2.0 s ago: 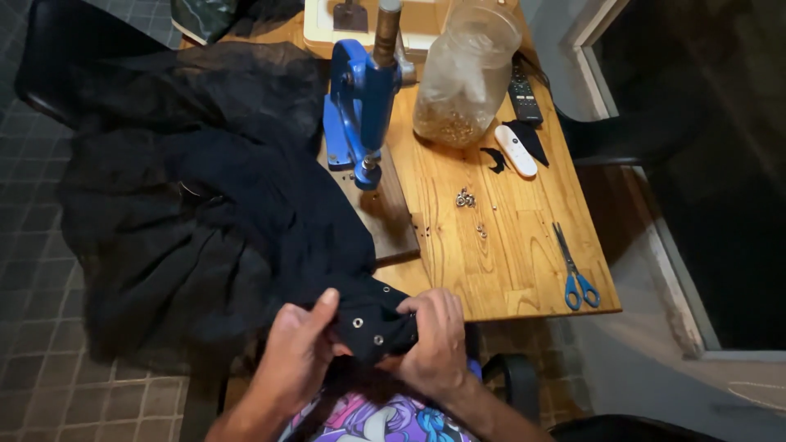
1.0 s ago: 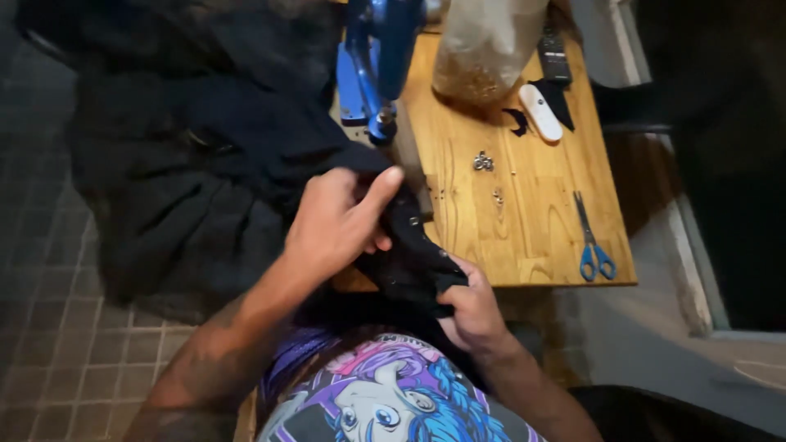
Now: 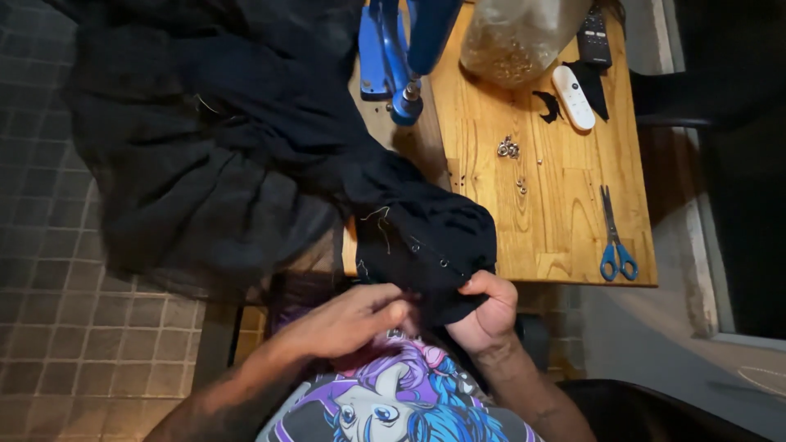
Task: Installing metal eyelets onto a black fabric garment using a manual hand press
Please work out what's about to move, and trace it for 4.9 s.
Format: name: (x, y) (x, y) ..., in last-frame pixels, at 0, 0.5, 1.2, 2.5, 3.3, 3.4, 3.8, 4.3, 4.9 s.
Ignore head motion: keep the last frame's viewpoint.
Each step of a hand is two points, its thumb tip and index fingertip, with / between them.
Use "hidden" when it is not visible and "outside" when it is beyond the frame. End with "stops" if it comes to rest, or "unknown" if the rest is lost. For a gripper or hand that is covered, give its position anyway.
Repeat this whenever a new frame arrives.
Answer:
small metal eyelet: (539, 162) (539, 162) (539, 162) (539, 162) (539, 162) (539, 162) (539, 162) (539, 162) (503, 190)
left hand: (405, 308)/(412, 328) (413, 262)/(406, 232) (411, 260)/(396, 238) (405, 265)/(390, 230) (418, 254)/(394, 226) (418, 251)/(394, 226) (409, 253)/(390, 227) (387, 252)/(365, 224) (389, 251)/(371, 220)
right hand: (465, 284)/(443, 244) (459, 298)/(447, 250) (447, 283)/(455, 271) (423, 253)/(431, 264) (429, 257)/(429, 252) (418, 259)/(424, 250) (442, 233)/(459, 246) (546, 178)/(548, 174) (536, 153)/(538, 158)

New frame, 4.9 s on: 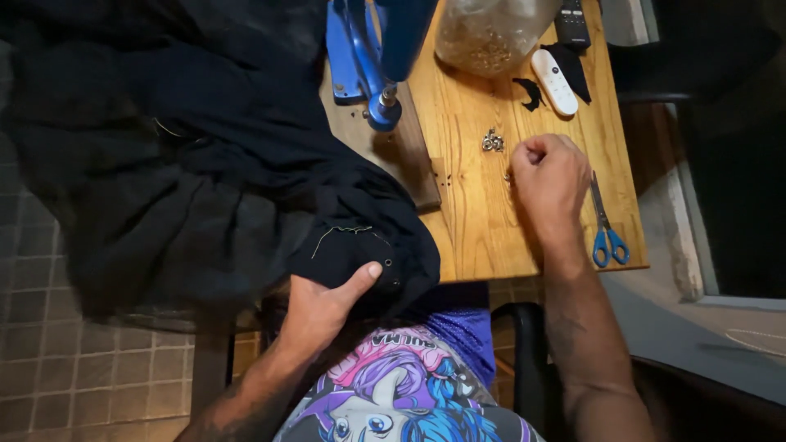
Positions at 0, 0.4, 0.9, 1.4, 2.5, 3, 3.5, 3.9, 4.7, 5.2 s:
black garment with tulle skirt: (215, 160) (215, 166) (206, 166) (200, 162) (256, 196) (276, 184) (237, 171) (230, 166) stops
small metal eyelet: (490, 194) (462, 223) (424, 262) (380, 375) hidden hidden (560, 220) hidden hidden hidden
left hand: (381, 270)/(359, 237) (374, 263)/(360, 235) (346, 277)/(341, 241) (358, 271)/(363, 244) (416, 249)/(369, 261) (407, 361)/(362, 340) (379, 201)/(378, 213) (391, 246)/(379, 211) (377, 206)/(366, 209) (381, 262)/(379, 210)
right hand: (522, 150)/(525, 154) (421, 138)/(423, 130) (431, 261)/(427, 263) (392, 380)/(385, 361) (597, 410)/(579, 394) (705, 369)/(701, 365) (569, 222)/(562, 219) (541, 219)/(540, 216) (529, 213)/(531, 210) (508, 209)/(506, 207)

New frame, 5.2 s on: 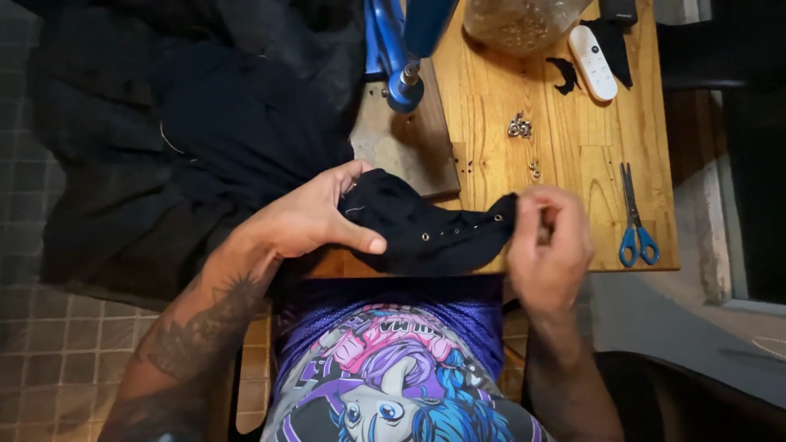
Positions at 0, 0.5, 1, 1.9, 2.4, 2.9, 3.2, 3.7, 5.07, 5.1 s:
small metal eyelet: hidden hidden (448, 165) (405, 260) (385, 251) (386, 247) (386, 246) hidden hidden hidden
left hand: (390, 248)/(391, 192) (373, 188)/(386, 190) (390, 236)/(392, 220) (391, 241)/(394, 193) (389, 243)/(384, 181) (383, 242)/(384, 184) (388, 240)/(390, 187) (392, 256)/(398, 200) (390, 254)/(389, 222) (388, 252)/(389, 220)
right hand: (528, 197)/(527, 195) (448, 210)/(440, 210) (450, 166)/(451, 168) (405, 265)/(406, 264) (385, 266)/(383, 257) (386, 269)/(383, 254) (388, 274)/(382, 254) (381, 269)/(380, 253) (382, 259)/(385, 256) (381, 259)/(384, 255)

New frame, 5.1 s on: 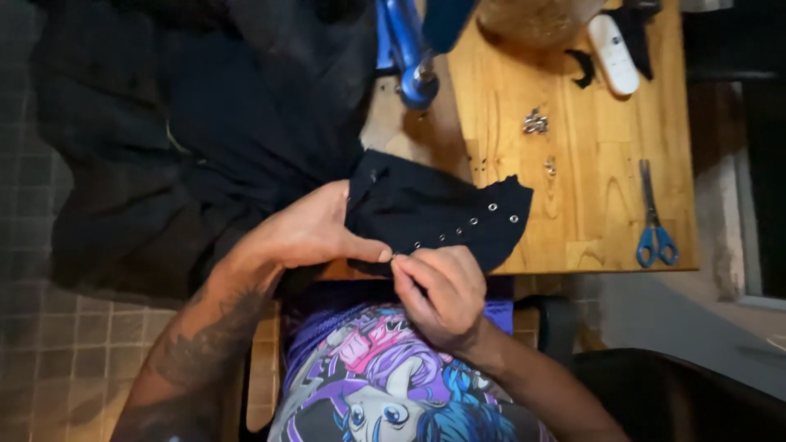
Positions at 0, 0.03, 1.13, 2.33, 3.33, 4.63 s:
left hand: (401, 255)/(399, 222) (399, 253)/(400, 220) (388, 266)/(397, 229) (392, 264)/(397, 227) (397, 249)/(381, 220) (397, 247)/(390, 209)
right hand: (394, 262)/(397, 259) (393, 262)/(396, 258) (399, 280)/(395, 269) (397, 268)/(404, 269) (464, 232)/(469, 215) (501, 257)/(506, 247)

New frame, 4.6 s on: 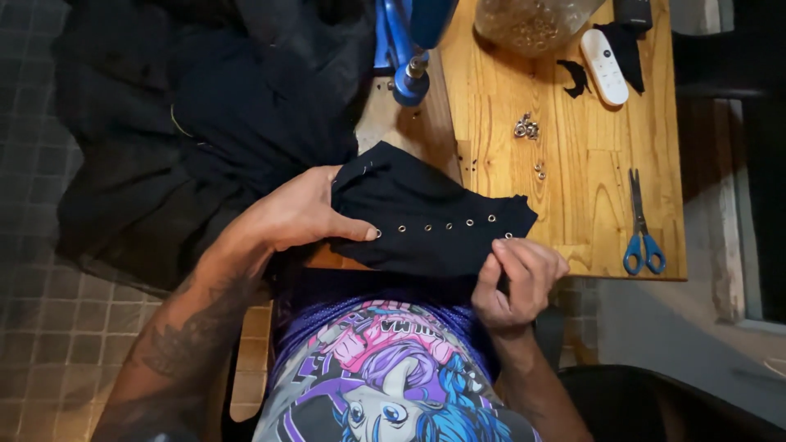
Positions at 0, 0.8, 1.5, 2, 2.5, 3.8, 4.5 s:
black garment with tulle skirt: (239, 135) (228, 142) (224, 141) (223, 138) (226, 136) (196, 123) (183, 121)
left hand: (387, 239)/(383, 203) (386, 237)/(388, 200) (390, 233)/(390, 204) (389, 241)/(390, 201) (385, 241)/(385, 199) (363, 219)/(371, 214) (310, 244)/(250, 158)
right hand: (487, 253)/(493, 243) (378, 238)/(381, 234) (379, 241)/(383, 242) (376, 239)/(382, 240) (376, 237)/(381, 240) (406, 237)/(381, 188) (331, 140)/(296, 111)

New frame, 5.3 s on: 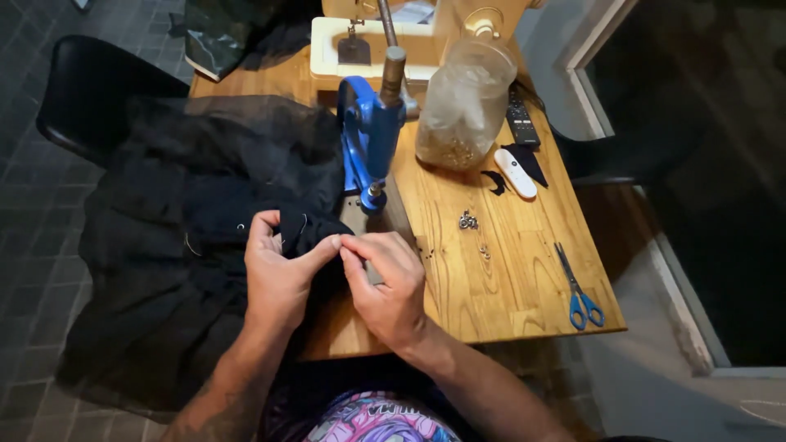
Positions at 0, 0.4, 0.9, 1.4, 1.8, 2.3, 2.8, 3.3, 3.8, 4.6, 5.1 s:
black garment with tulle skirt: (215, 246) (216, 248) (213, 249) (213, 248) (207, 252) (204, 253) (214, 246) (222, 240) (220, 231) stops
left hand: (337, 238)/(298, 217) (342, 247)/(308, 223) (355, 244)/(330, 215) (353, 259)/(320, 213) (359, 288)/(331, 214) (353, 270)/(345, 208) (359, 238)/(355, 216) (365, 167)/(357, 165) (357, 167)/(350, 159) (372, 199)/(369, 181) (373, 205)/(364, 173)
right hand: (344, 246)/(341, 237) (347, 253)/(344, 242) (359, 251)/(355, 237) (345, 262)/(368, 221) (368, 262)/(367, 227) (374, 246)/(361, 223) (371, 237)/(367, 223) (368, 186)/(381, 184) (366, 184)/(378, 175) (375, 187)/(378, 178) (384, 195)/(391, 193)

